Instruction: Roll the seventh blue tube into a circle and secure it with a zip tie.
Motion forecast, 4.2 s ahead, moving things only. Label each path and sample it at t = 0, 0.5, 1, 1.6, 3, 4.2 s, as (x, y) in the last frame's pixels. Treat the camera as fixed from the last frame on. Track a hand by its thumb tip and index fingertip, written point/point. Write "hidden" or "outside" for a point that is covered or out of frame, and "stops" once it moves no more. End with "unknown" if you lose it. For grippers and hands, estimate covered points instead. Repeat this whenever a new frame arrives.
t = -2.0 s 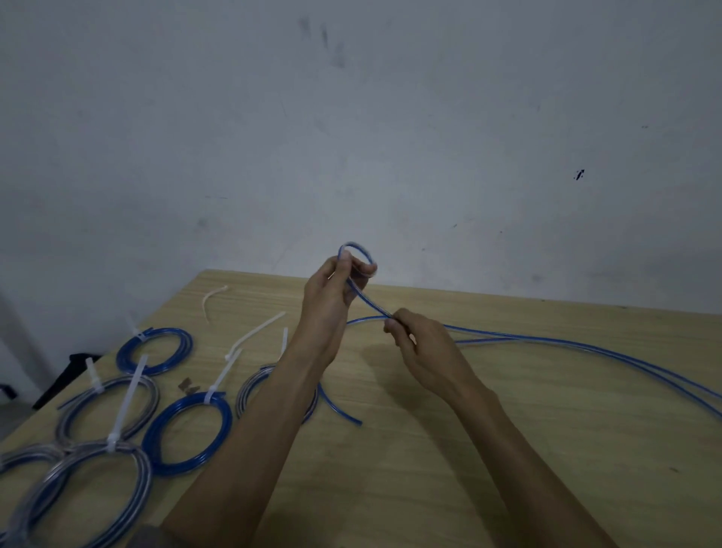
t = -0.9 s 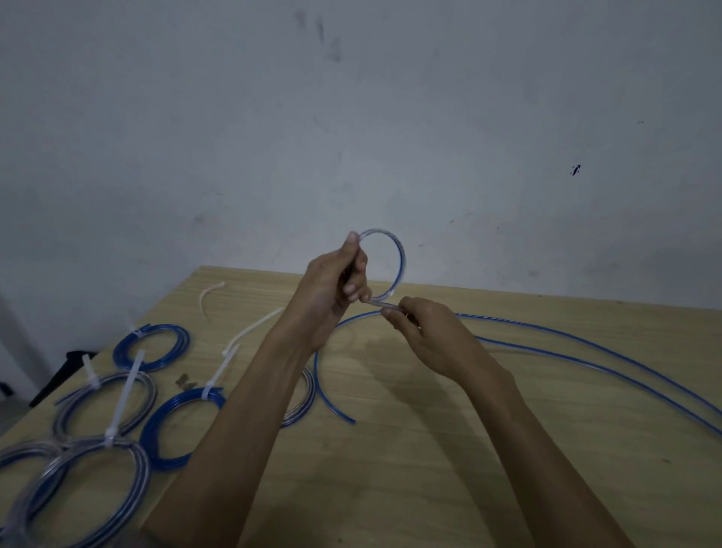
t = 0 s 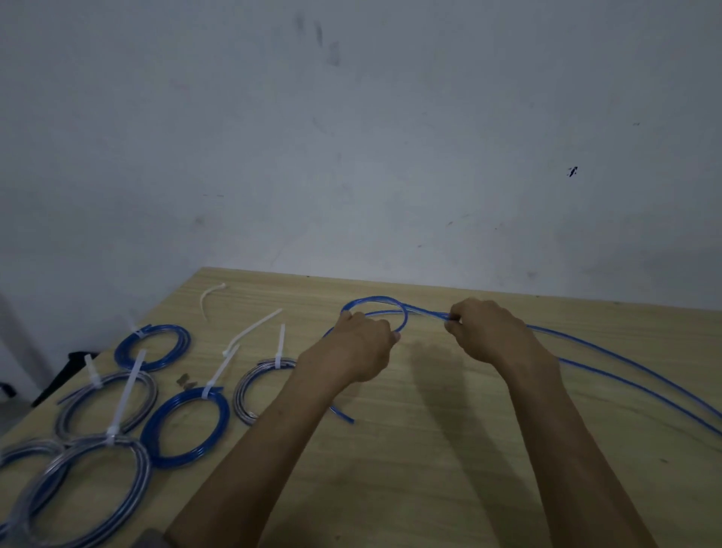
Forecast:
blue tube: (434, 314) (392, 255) (376, 225) (347, 251) (392, 310) (351, 256)
left hand: (383, 328)/(389, 323) (370, 278)/(367, 303) (377, 289)/(372, 298) (327, 252)/(347, 264) (399, 276)/(362, 305) (350, 237)/(369, 257)
right hand: (450, 318)/(457, 328) (442, 270)/(422, 276) (454, 256)/(433, 256) (389, 284)/(370, 281) (433, 318)/(457, 339) (384, 288)/(371, 311)

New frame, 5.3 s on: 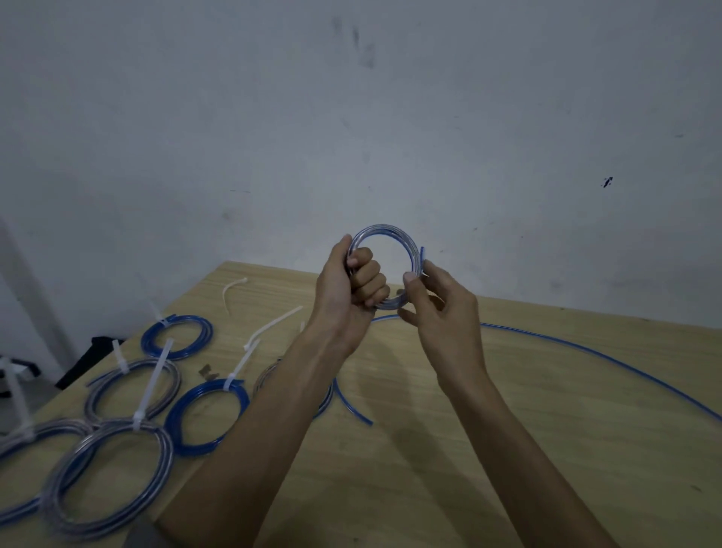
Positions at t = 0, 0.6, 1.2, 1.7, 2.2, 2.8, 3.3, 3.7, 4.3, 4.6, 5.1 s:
blue tube: (385, 267) (368, 315) (293, 306) (202, 296) (210, 295) (290, 320) (281, 318) (283, 319) (291, 321) (303, 331) (317, 344)
white zip tie: (272, 323) (272, 323) (272, 323) (272, 323) (280, 311) (292, 295) (290, 287) (300, 304) (311, 289) (321, 294) (342, 313)
left hand: (355, 239)/(354, 268) (379, 329)/(372, 315) (282, 290)/(295, 313) (193, 263)/(180, 289) (189, 263)/(212, 280) (281, 284)/(289, 311) (263, 277)/(281, 277) (273, 274)/(292, 273) (301, 290)/(314, 281) (308, 296)/(320, 288) (322, 308)/(337, 299)
right hand: (411, 275)/(406, 262) (389, 314)/(394, 294) (298, 269)/(295, 299) (270, 284)/(261, 286) (279, 292)/(280, 295) (300, 297)/(290, 307) (291, 290)/(286, 282) (300, 282)/(300, 321) (308, 282)/(305, 313) (311, 284)/(303, 285) (337, 280)/(333, 293)

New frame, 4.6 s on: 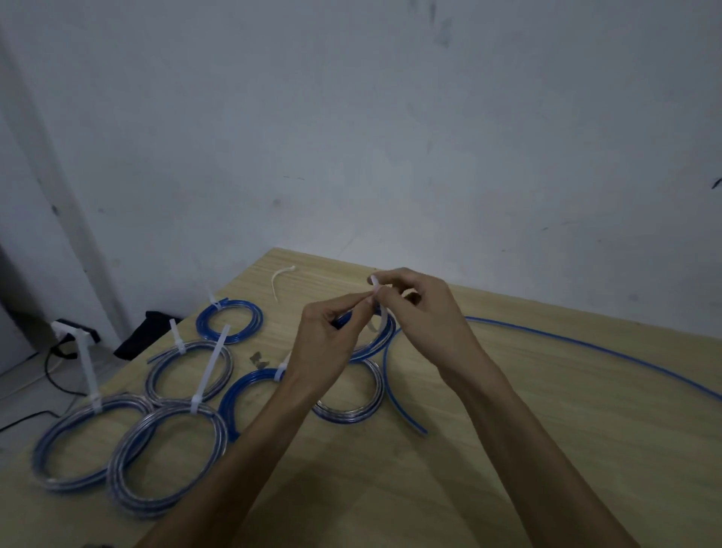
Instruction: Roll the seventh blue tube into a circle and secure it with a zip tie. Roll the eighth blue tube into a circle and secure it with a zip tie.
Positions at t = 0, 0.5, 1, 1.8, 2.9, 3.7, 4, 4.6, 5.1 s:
blue tube: (364, 332) (379, 348) (386, 355) (387, 356) (387, 350) (317, 320) (297, 319) (294, 336) (294, 336)
blue tube: (591, 350) (591, 350) (591, 350) (591, 350) (591, 350) (591, 350) (591, 350) (591, 350) (691, 385)
white zip tie: (377, 292) (399, 313) (401, 305) (409, 300) (389, 290) (325, 273) (300, 283) (303, 307) (303, 307)
left hand: (371, 296)/(383, 287) (388, 309)/(402, 301) (393, 309)/(405, 335) (379, 307)/(371, 337) (361, 303)/(379, 316) (290, 284)/(299, 293) (291, 304)/(269, 290) (329, 313)/(338, 309) (431, 347)/(434, 358)
right hand: (376, 282)/(366, 283) (404, 280)/(399, 294) (400, 269)/(394, 275) (412, 264)/(410, 276) (387, 286)/(390, 300) (330, 297)/(336, 297) (324, 308)/(323, 315) (366, 322)/(370, 332) (436, 398)/(432, 399)

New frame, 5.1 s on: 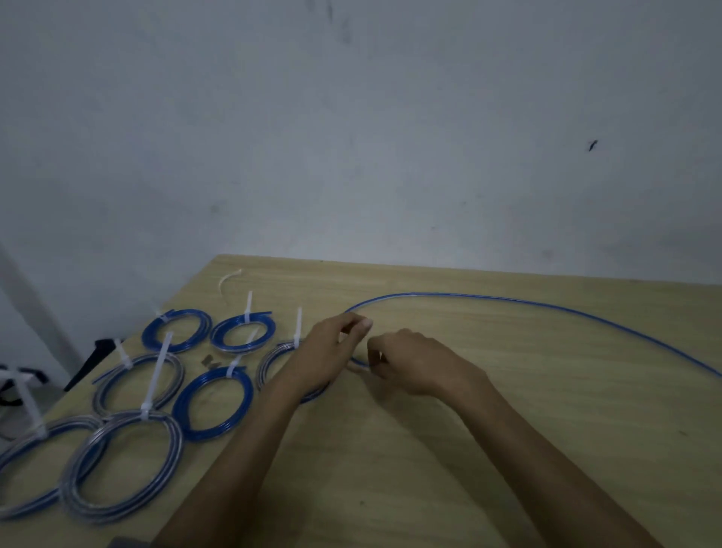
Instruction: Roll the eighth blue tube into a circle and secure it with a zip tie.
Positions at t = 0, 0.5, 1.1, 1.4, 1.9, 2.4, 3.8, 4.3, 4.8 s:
blue tube: (536, 304) (574, 307) (507, 327) (504, 327) (492, 331) (466, 345) (393, 282) (365, 268) (318, 308)
left hand: (367, 320)/(373, 330) (378, 286)/(363, 320) (327, 273)/(364, 281) (345, 272)/(370, 272) (353, 286)/(371, 293) (296, 270)/(302, 289) (371, 327)/(358, 350) (361, 302)/(354, 329) (288, 258)/(307, 278)
right hand: (376, 364)/(374, 366) (453, 254)/(448, 254) (383, 299)/(384, 295) (382, 294)/(375, 290) (367, 296)/(358, 298) (351, 322)/(347, 340) (419, 280)/(415, 294) (405, 278)/(392, 291) (343, 328)/(344, 347)

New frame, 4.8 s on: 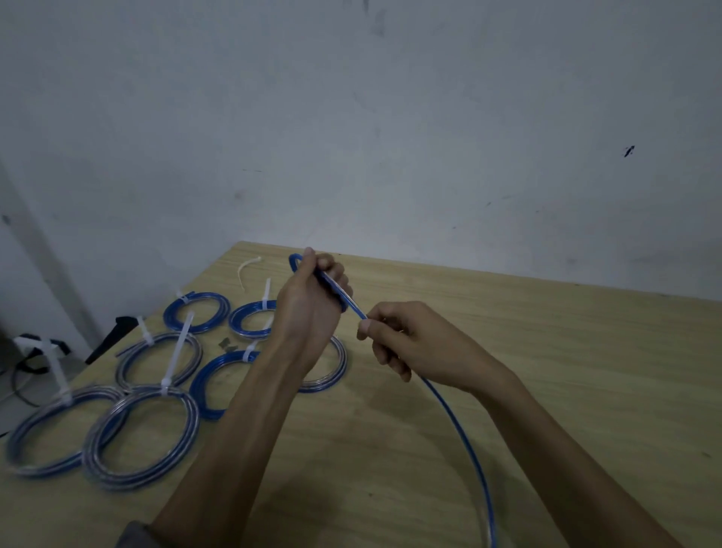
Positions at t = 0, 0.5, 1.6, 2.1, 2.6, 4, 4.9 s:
blue tube: (344, 297) (348, 287) (367, 333) (336, 303) (357, 303) (232, 271) (184, 253)
left hand: (311, 248)/(329, 268) (320, 252)/(308, 279) (391, 346)/(361, 376) (370, 268)/(382, 310) (324, 271)/(336, 284) (224, 220)/(236, 254) (160, 209)/(179, 232)
right hand: (362, 320)/(362, 340) (402, 322)/(409, 331) (438, 312)/(430, 308) (376, 305)/(356, 303) (365, 310)/(372, 312) (234, 232)/(241, 253) (247, 248)/(251, 254)

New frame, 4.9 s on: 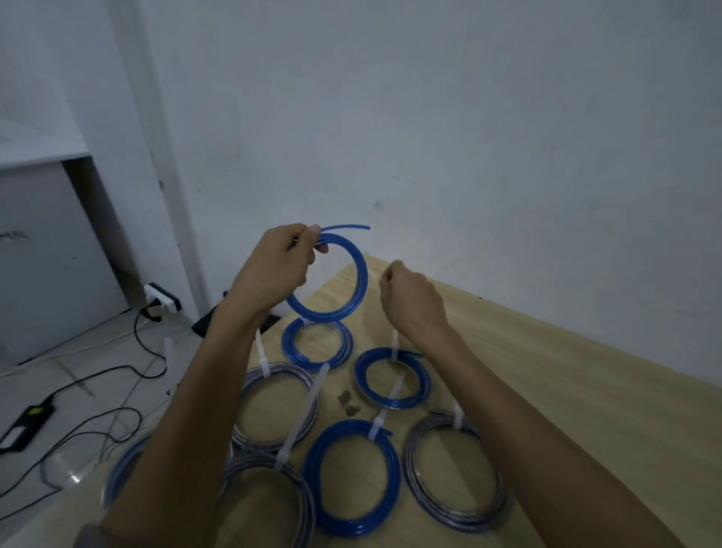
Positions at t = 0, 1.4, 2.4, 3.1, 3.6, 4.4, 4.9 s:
blue tube: (326, 278) (665, 515) outside outside (658, 540) (658, 531) (658, 533)
left hand: (313, 222)/(326, 251) (653, 416)/(679, 435) (702, 466)/(717, 474) (690, 458)/(702, 497) (652, 436)/(638, 470) (634, 427)/(642, 459) (622, 423)/(630, 465)
right hand: (386, 277)/(388, 284) outside/(716, 414) outside/(699, 444) outside outside outside/(708, 448) outside/(717, 458)

